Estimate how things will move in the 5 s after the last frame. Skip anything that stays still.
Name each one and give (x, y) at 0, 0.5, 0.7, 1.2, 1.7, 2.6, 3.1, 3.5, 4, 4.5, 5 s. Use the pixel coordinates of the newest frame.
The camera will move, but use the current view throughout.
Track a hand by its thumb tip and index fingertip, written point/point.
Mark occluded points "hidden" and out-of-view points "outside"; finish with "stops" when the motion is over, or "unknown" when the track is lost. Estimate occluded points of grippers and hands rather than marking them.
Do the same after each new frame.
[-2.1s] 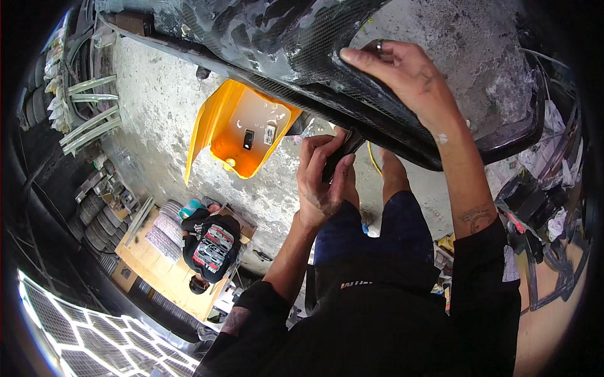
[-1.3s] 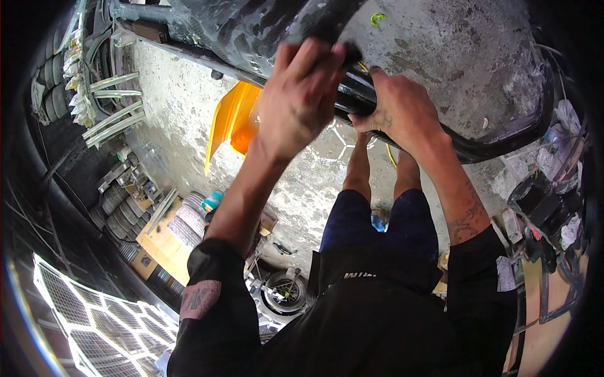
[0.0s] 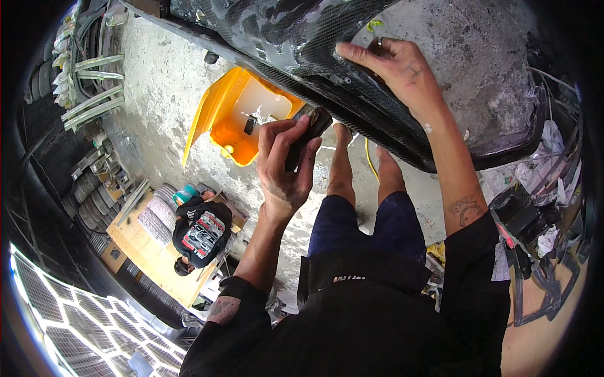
black sanding block wrapped in sandpaper: (306, 135) (303, 116) (303, 124) (335, 84) (359, 79) (363, 40) (329, 109) (364, 74) (303, 97) (297, 91) (291, 85)
left hand: (314, 141)/(306, 120) (312, 122)/(303, 96) (312, 129)/(303, 107) (334, 97)/(336, 71) (350, 90)/(361, 72) (358, 54)/(368, 38) (326, 119)/(332, 101) (351, 86)/(366, 74) (300, 105)/(311, 85) (265, 100)/(267, 99) (284, 94)/(290, 67)
right hand: (344, 59)/(364, 65) (352, 107)/(377, 41) (347, 109)/(341, 54) (354, 120)/(384, 85) (362, 118)/(386, 90) (357, 115)/(380, 89) (360, 116)/(383, 91) (364, 114)/(387, 92) (360, 114)/(386, 92) (361, 117)/(392, 80) (361, 121)/(393, 94)

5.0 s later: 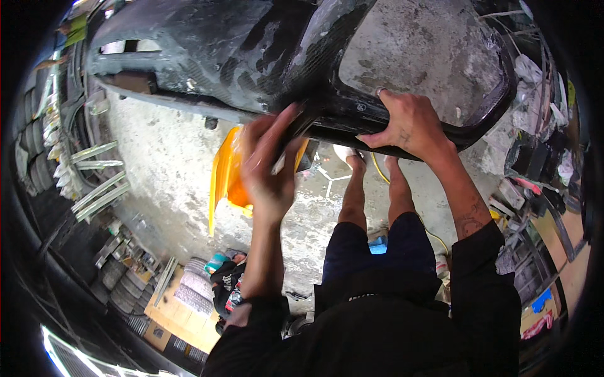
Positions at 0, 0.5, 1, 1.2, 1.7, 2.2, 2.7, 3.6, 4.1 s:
black sanding block wrapped in sandpaper: (296, 128) (350, 100) (371, 96) (360, 70) (353, 114) (347, 104) (310, 184) hidden hidden
left hand: (293, 138)/(290, 111) (349, 114)/(353, 95) (373, 115)/(378, 94) (366, 95)/(363, 67) (363, 127)/(355, 106) (350, 124)/(352, 97) (318, 186)/(308, 171) (347, 58)/(369, 38) (321, 89)/(347, 63)
right hand: (367, 139)/(385, 104) (355, 134)/(365, 102) (365, 128)/(374, 92) (368, 130)/(373, 92) (363, 133)/(374, 98) (355, 134)/(368, 98) (335, 86)/(352, 86) (377, 135)/(385, 99) (379, 142)/(384, 101)

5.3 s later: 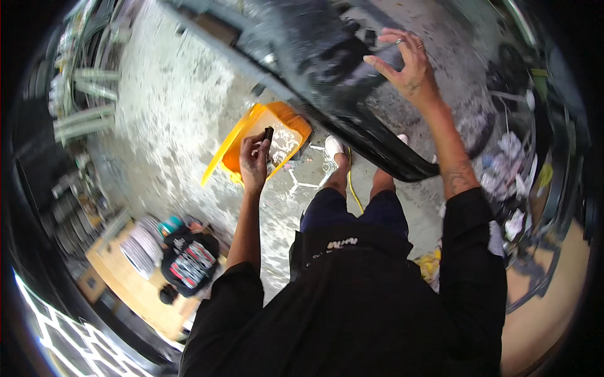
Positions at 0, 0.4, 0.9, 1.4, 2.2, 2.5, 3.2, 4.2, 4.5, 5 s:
black sanding block wrapped in sandpaper: (267, 139) (274, 153) (290, 124) (370, 101) (366, 107) (345, 101) (383, 82) (369, 94) (393, 81) (365, 95)
left hand: (268, 141)/(266, 135) (271, 141)/(276, 140) (291, 125)/(293, 114) (368, 111)/(369, 93) (369, 115)/(364, 105) (349, 108)/(341, 98) (374, 103)/(392, 84) (356, 113)/(370, 94) (371, 101)/(391, 88) (349, 105)/(374, 92)
right hand: (370, 62)/(384, 37) (343, 76)/(335, 40) (374, 77)/(347, 41) (388, 78)/(349, 59) (386, 72)/(350, 61) (386, 74)/(349, 63) (396, 63)/(368, 54) (367, 28)/(375, 1) (372, 25)/(377, 1) (375, 25)/(379, 1)

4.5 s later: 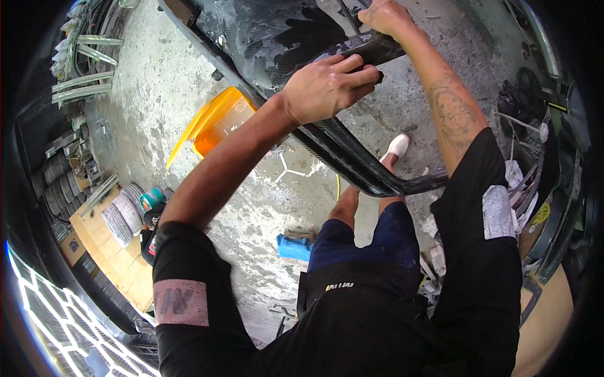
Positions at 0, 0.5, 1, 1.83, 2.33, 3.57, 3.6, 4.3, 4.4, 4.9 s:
black sanding block wrapped in sandpaper: (374, 76) (331, 90) (378, 71) (354, 77) (340, 89) (239, 134) (240, 135) (334, 94) (366, 76) (350, 82)
left hand: (341, 97)/(370, 85) (310, 100)/(342, 86) (348, 91)/(383, 80) (323, 96)/(354, 80) (320, 98)/(347, 82) (253, 121)/(251, 121) (251, 120)/(249, 120) (308, 108)/(334, 91) (338, 88)/(372, 73) (323, 98)/(353, 81)
right hand: (365, 9)/outside (368, 10)/outside (361, 7)/outside (370, 7)/outside (369, 9)/outside (393, 9)/outside (388, 11)/outside (366, 7)/outside stops

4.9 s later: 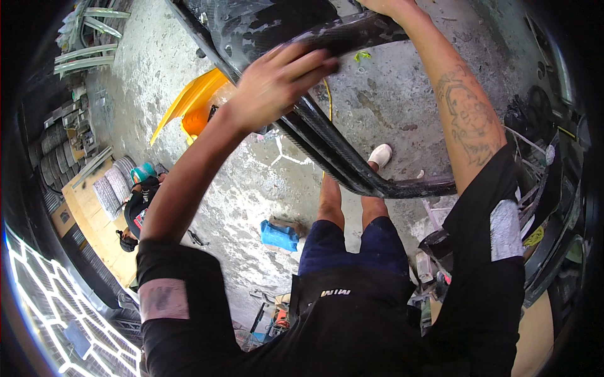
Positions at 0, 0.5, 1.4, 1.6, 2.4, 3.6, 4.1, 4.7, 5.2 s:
black sanding block wrapped in sandpaper: (331, 65) (356, 55) (388, 43) (339, 60) (352, 55) (326, 67) (380, 50) (390, 45) (348, 56)
left hand: (299, 82)/(335, 63) (322, 69)/(362, 59) (353, 65)/(385, 48) (319, 76)/(346, 56) (326, 67)/(354, 53) (294, 84)/(330, 64) (337, 64)/(372, 49) (357, 57)/(395, 46) (324, 68)/(361, 52)

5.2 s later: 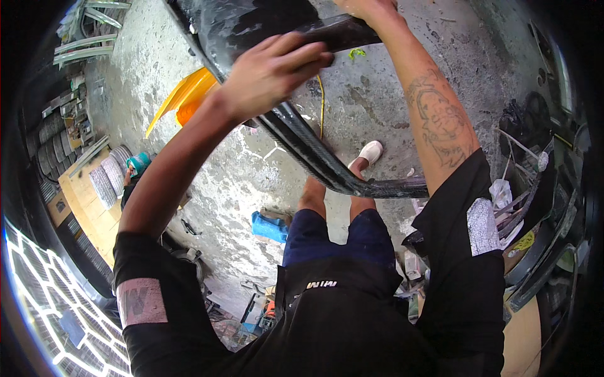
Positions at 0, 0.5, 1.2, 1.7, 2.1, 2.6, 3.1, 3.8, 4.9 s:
black sanding block wrapped in sandpaper: (325, 59) (318, 50) (253, 76) (219, 95) (340, 53) (316, 61) (221, 47) (231, 46) (227, 47)
left hand: (302, 70)/(337, 55) (303, 78)/(318, 63) (222, 101)/(218, 99) (222, 102)/(224, 83) (319, 69)/(344, 54) (308, 69)/(327, 58) (228, 49)/(228, 34) (241, 46)/(237, 34) (237, 47)/(234, 36)
right hand: outside outside outside outside outside outside outside (308, 53)/(337, 46) (345, 51)/(346, 46)

